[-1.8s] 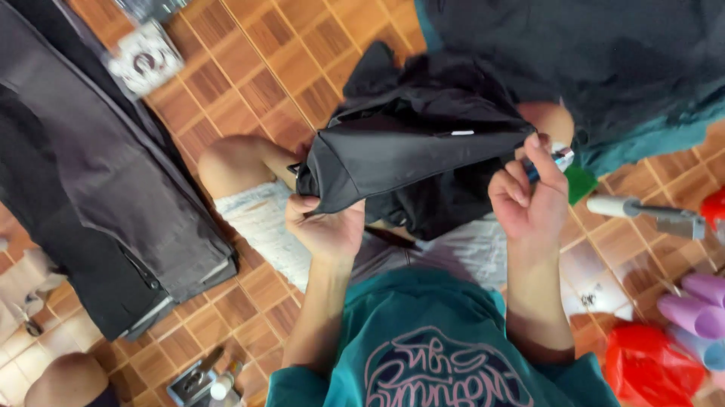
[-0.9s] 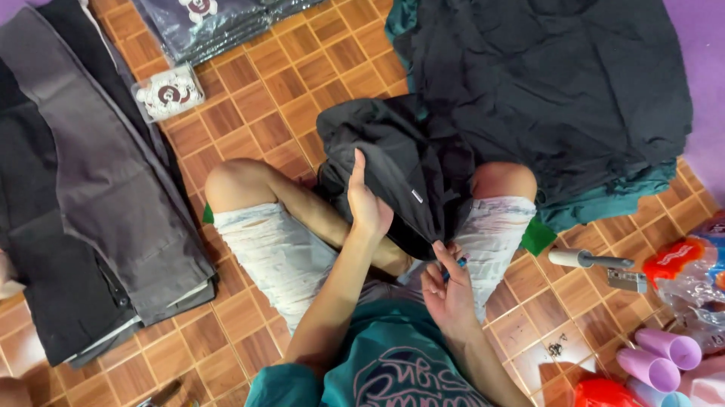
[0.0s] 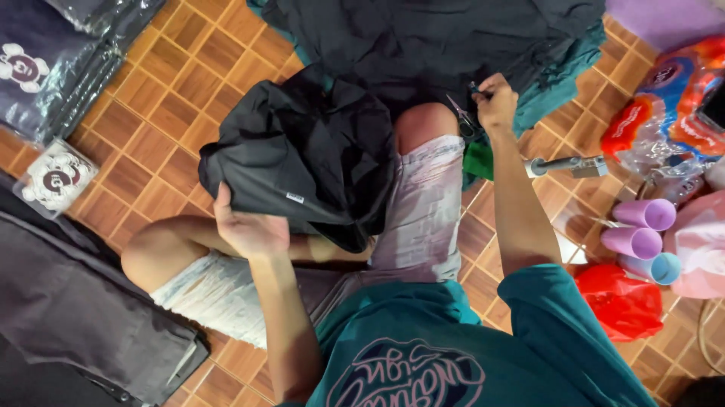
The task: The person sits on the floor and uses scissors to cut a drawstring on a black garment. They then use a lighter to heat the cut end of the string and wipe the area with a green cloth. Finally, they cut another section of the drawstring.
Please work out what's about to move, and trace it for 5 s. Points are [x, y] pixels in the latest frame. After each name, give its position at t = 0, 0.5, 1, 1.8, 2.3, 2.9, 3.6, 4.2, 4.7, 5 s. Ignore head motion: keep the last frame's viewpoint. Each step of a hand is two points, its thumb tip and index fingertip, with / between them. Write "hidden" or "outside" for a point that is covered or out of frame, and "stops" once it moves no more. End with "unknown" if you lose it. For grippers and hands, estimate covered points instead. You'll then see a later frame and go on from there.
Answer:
black hooded garment: [306, 158] [323, 150] [288, 162] [278, 164] [282, 162] [285, 166] [278, 168] [274, 159] [274, 151] [275, 159]
green scouring cloth: [479, 161] [478, 165] [481, 131] [149, 174] [144, 195] [228, 165] [189, 216] [185, 260] [234, 199] [239, 220]
left hand: [225, 186]/[237, 159] [246, 139]/[264, 118] [254, 149]/[281, 127] [290, 151]/[325, 155] [296, 159]/[326, 159] [289, 159]/[313, 166] [276, 158]/[315, 173] [285, 171]/[301, 199] [288, 174]/[304, 210] [287, 185]/[306, 200]
right hand: [480, 98]/[483, 92] [495, 155]/[490, 146] [509, 132]/[518, 125] [325, 152]/[301, 142] [326, 157]/[311, 151] [396, 118]/[396, 97] [366, 183]/[366, 200] [323, 247]/[304, 234] [321, 222]/[287, 217] [357, 196]/[365, 167]

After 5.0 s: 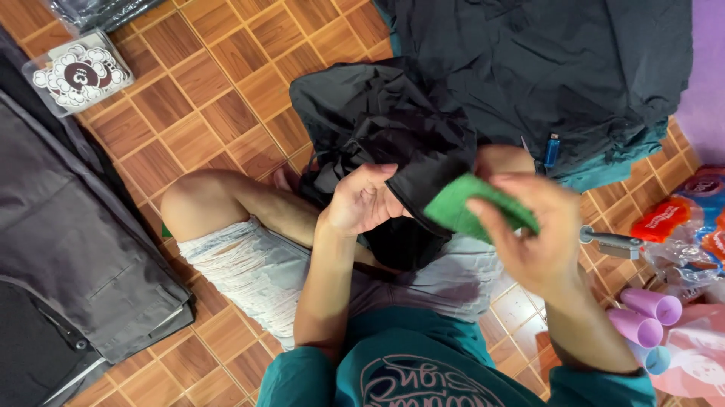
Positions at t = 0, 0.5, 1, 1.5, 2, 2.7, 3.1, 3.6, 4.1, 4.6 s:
black hooded garment: [385, 141] [382, 139] [386, 140] [383, 134] [387, 132] [388, 132] [389, 139] [383, 145] [400, 146] [434, 159]
green scouring cloth: [476, 207] [455, 170] [465, 199] [457, 225] [450, 228] [404, 238] [399, 266] [458, 200] [466, 196] [457, 242]
left hand: [384, 170]/[404, 191] [386, 165]/[423, 173] [386, 153]/[410, 192] [400, 163]/[436, 189] [389, 173]/[420, 182] [363, 151]/[408, 147] [310, 125]/[344, 113] [369, 172]/[348, 171] [343, 170]/[371, 142] [368, 172]/[418, 143]
right hand: [473, 206]/[499, 181] [471, 187]/[452, 166] [464, 189]/[456, 168] [435, 214]/[461, 203] [434, 218]/[460, 210] [425, 240]/[416, 224] [438, 262]/[405, 254] [447, 193]/[453, 188] [485, 204]/[463, 186] [469, 254]/[452, 245]

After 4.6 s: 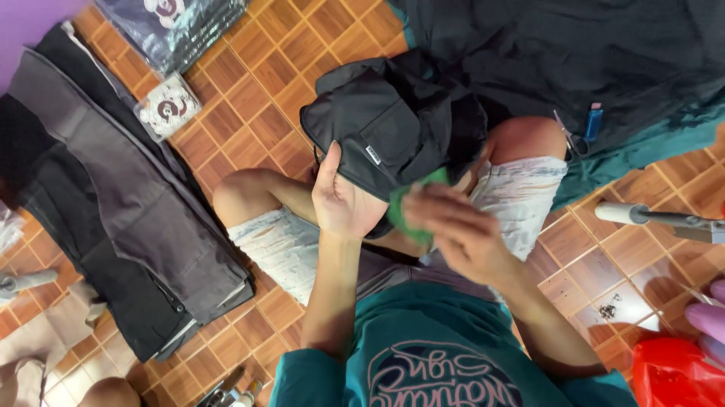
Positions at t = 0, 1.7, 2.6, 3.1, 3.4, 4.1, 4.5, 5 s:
black hooded garment: [394, 130] [411, 180] [417, 184] [420, 185] [431, 183] [461, 183] [440, 186] [420, 190]
green scouring cloth: [415, 206] hidden [521, 186] [516, 213] [523, 208] [499, 271] [492, 280] [482, 274]
left hand: [335, 145]/[375, 115] [503, 289]/[505, 259] [372, 160]/[363, 152] [433, 185]/[437, 156] [445, 180]/[450, 177] [500, 221]/[502, 204] [486, 229]/[485, 219] [477, 198]/[481, 187]
right hand: [426, 217]/[410, 208] [409, 146]/[414, 128] [500, 136]/[494, 126] [504, 156]/[498, 145] [503, 144]/[527, 126] [517, 205]/[518, 199] [502, 221]/[503, 219] [473, 209]/[496, 188]

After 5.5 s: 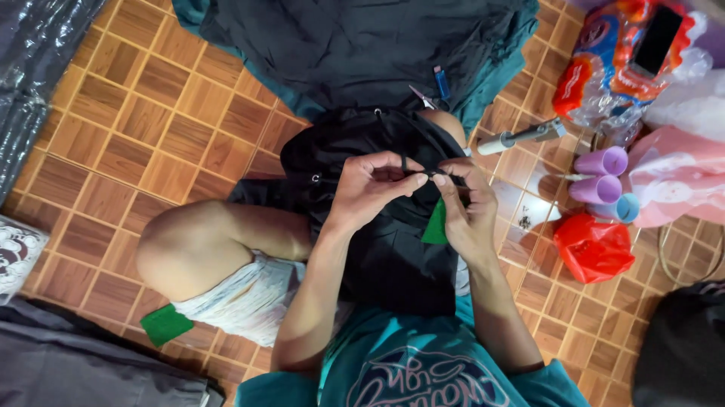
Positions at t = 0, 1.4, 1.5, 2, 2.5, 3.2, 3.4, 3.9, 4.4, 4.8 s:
black hooded garment: [374, 203] [380, 189] [383, 188] [413, 186] [424, 179] [391, 181] [386, 184] stops
green scouring cloth: [437, 224] [440, 202] stops
black-handled scissors: [426, 101] [426, 101] [426, 101] [426, 101] [443, 95] [520, 129] [500, 205] [483, 192] stops
left hand: [422, 182]/[421, 170] [459, 166]/[454, 152] [461, 171]/[454, 157] [431, 149]/[425, 134] [446, 147]/[439, 135] [461, 150]/[458, 138] [471, 153]/[469, 139] [474, 160]/[474, 145] stops
right hand: [437, 173]/[434, 173] [466, 174]/[485, 146] [482, 176]/[491, 155] [495, 166]/[494, 162] [458, 102]/[453, 98] [508, 139]/[521, 140] [485, 218]/[495, 197] [468, 206]/[476, 193] [468, 203]/[480, 193] [469, 205]/[483, 199]

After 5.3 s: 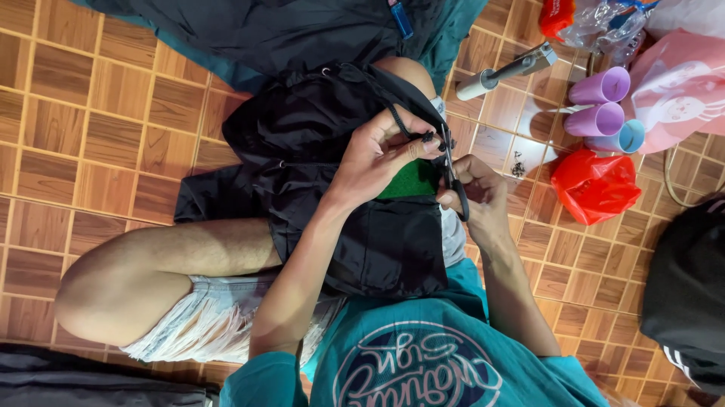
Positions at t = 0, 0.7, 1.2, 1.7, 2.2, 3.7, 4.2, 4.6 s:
black-handled scissors: [451, 173] [451, 171] [451, 171] [496, 163] [490, 187] [469, 146] [458, 151] [489, 143]
left hand: [432, 147]/[429, 130] [431, 146]/[429, 130] [431, 146]/[429, 130] [430, 145]/[426, 130] [429, 145]/[424, 129] [427, 157]/[422, 140] [417, 144]/[418, 129] [419, 154]/[423, 143]
right hand: [435, 193]/[444, 181] [434, 191]/[447, 183] [434, 190]/[451, 185] [479, 162]/[491, 178] [499, 167]/[488, 189] [430, 160]/[459, 146] [420, 162]/[448, 149] [447, 144]/[477, 135]

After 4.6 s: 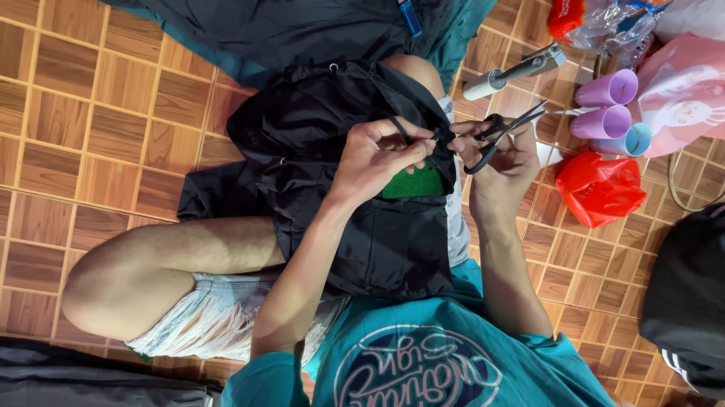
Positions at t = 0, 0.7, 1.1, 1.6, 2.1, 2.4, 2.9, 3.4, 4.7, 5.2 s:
black-handled scissors: [498, 136] [490, 147] [494, 145] [480, 168] [455, 174] [454, 172] [454, 171] [465, 174] [499, 167] [523, 160]
left hand: [426, 146]/[431, 134] [431, 159]/[437, 144] [433, 160]/[438, 145] [433, 156]/[439, 143] [435, 156]/[440, 145] [433, 158]/[438, 146] [434, 158]/[438, 146] [436, 157]/[441, 147] [436, 168]/[437, 148] [439, 165]/[439, 147]
right hand: [455, 136]/[486, 127] [444, 147]/[476, 139] [452, 144]/[480, 138] [449, 176]/[473, 156] [430, 195]/[457, 169] [431, 193]/[456, 171] [435, 191]/[458, 177] [443, 187]/[464, 177] [507, 161]/[486, 172] [488, 172]/[502, 165]

